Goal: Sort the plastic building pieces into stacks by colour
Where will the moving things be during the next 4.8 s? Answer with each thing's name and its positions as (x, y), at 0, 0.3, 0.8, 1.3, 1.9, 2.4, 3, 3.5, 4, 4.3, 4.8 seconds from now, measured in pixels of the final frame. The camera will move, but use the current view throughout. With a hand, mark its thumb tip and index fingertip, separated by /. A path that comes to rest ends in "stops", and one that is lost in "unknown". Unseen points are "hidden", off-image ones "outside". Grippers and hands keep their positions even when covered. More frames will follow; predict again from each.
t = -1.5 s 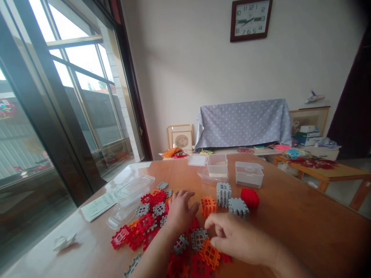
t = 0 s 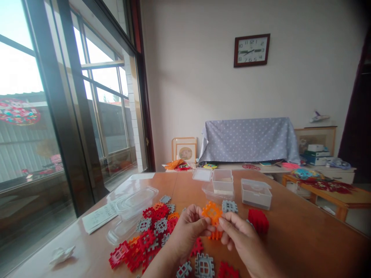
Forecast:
orange lattice building piece: (212, 213) (218, 216) (218, 222) (212, 217) (213, 219) (214, 220) (214, 220) (214, 220) (214, 220) (214, 220) hidden
orange lattice building piece: hidden hidden hidden hidden hidden hidden hidden outside outside (182, 259) (204, 224)
left hand: (212, 218)/(205, 218) (215, 228)/(209, 206) (213, 234)/(212, 215) (208, 228)/(206, 215) (210, 230)/(207, 217) (210, 229)/(207, 217) (195, 219)/(198, 215) (182, 208)/(183, 205) (182, 206)/(183, 206) (183, 207)/(183, 208) (193, 205)/(194, 217)
right hand: (220, 218)/(219, 229) (227, 214)/(230, 229) (227, 216)/(231, 231) (233, 208)/(230, 209) (233, 208)/(230, 211) (233, 208)/(229, 211) (220, 224)/(218, 230) outside outside/(174, 274) (192, 249)/(186, 254) (211, 229)/(206, 223)

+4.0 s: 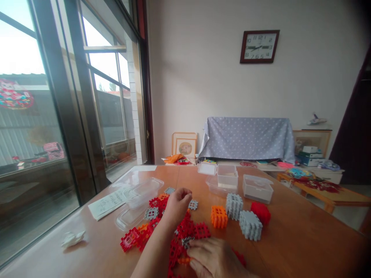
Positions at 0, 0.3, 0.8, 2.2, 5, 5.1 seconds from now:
orange lattice building piece: (185, 261) (195, 243) (213, 213) (217, 203) (221, 208) (221, 208)
left hand: (192, 196)/(192, 196) (193, 197)/(192, 198) (203, 195)/(204, 206) (214, 213)/(211, 201) unknown
right hand: (194, 264)/(186, 256) (205, 234)/(198, 239) (221, 217)/(214, 212) (230, 204)/(225, 210) (215, 250)/(210, 248) (215, 249)/(210, 247)

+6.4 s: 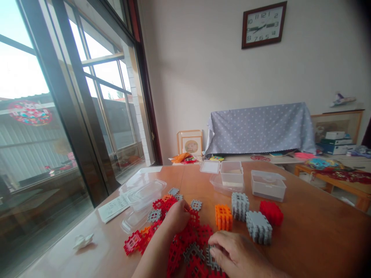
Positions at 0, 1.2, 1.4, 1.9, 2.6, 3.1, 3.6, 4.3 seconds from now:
red lattice building piece: hidden (207, 236) (207, 236) (207, 236) (207, 236) (208, 234) (206, 215) (217, 222)
left hand: (187, 217)/(190, 212) (183, 221)/(187, 217) (186, 217)/(192, 212) (189, 214)/(193, 207) (201, 227)/(203, 221) (207, 246)/(206, 229) (201, 217)/(201, 206) (215, 223)/(213, 217)
right hand: (217, 251)/(212, 254) outside/(203, 262) outside/(205, 267) (218, 270)/(207, 259) (224, 234)/(217, 235) (221, 233)/(219, 239) (222, 225)/(219, 218) (224, 218)/(220, 212)

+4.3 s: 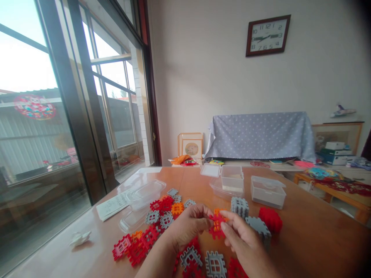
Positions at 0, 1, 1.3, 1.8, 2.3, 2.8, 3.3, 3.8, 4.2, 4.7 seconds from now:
red lattice building piece: (217, 225) (220, 217) (221, 225) (222, 220) (206, 208) (198, 217) (198, 217) (199, 217) (199, 217) hidden
red lattice building piece: hidden hidden hidden hidden (192, 239) (192, 239) (192, 239) (192, 237) (193, 229) (217, 215)
left hand: (215, 225)/(213, 220) (216, 234)/(213, 212) (210, 223)/(206, 214) (217, 238)/(214, 216) (202, 221)/(201, 206) (192, 227)/(191, 222) (193, 225)/(191, 223) (194, 246)/(190, 231) (195, 229)/(192, 224) (219, 226)/(212, 221)
right hand: (224, 222)/(219, 215) (221, 225)/(222, 208) (221, 224)/(223, 205) (227, 216)/(226, 212) (232, 214)/(231, 206) (234, 217)/(231, 209) (232, 217)/(230, 208) (230, 218)/(226, 215) (230, 219)/(225, 218) (224, 220)/(218, 226)

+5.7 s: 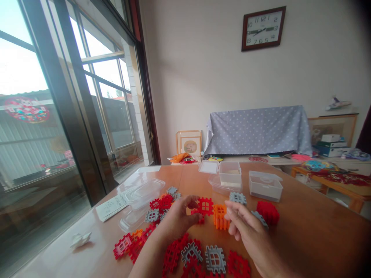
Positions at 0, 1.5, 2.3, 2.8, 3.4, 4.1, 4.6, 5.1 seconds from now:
red lattice building piece: (205, 206) (198, 213) (198, 213) (198, 213) (198, 213) hidden hidden hidden
red lattice building piece: (238, 265) (239, 266) (236, 255) (233, 257) (224, 230) (218, 214) (219, 212) (194, 208)
left hand: (200, 217)/(200, 201) (186, 216)/(189, 208) (193, 213)/(197, 209) (208, 228)/(210, 224) (222, 225)/(220, 231) (213, 222)/(207, 204) (219, 226)/(217, 211) (190, 219)/(191, 209)
right hand: (229, 209)/(225, 205) (241, 263)/(240, 258) (249, 270)/(232, 249) (242, 262)/(225, 245) (234, 232)/(226, 235) (224, 219)/(223, 205) (226, 211)/(225, 203) (229, 211)/(227, 204)

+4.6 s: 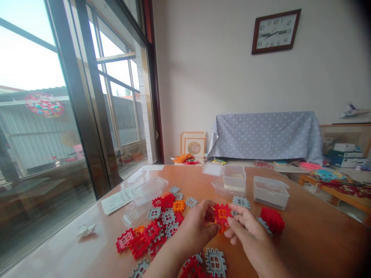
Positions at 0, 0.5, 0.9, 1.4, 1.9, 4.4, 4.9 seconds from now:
red lattice building piece: (222, 214) (196, 208) (198, 214) (199, 214) (202, 216) (202, 218) hidden
red lattice building piece: hidden hidden hidden hidden hidden (212, 274) (223, 225)
left hand: (221, 228)/(219, 213) (192, 219)/(193, 209) (193, 224)/(194, 217) (193, 226)/(197, 208) (198, 229)/(200, 214) (202, 217)/(203, 213) (223, 228)/(219, 217)
right hand: (229, 213)/(228, 206) (232, 214)/(230, 207) (234, 211)/(230, 207) (233, 213)/(229, 208) (233, 213)/(229, 208) (220, 266)/outside (229, 215)/(224, 211)

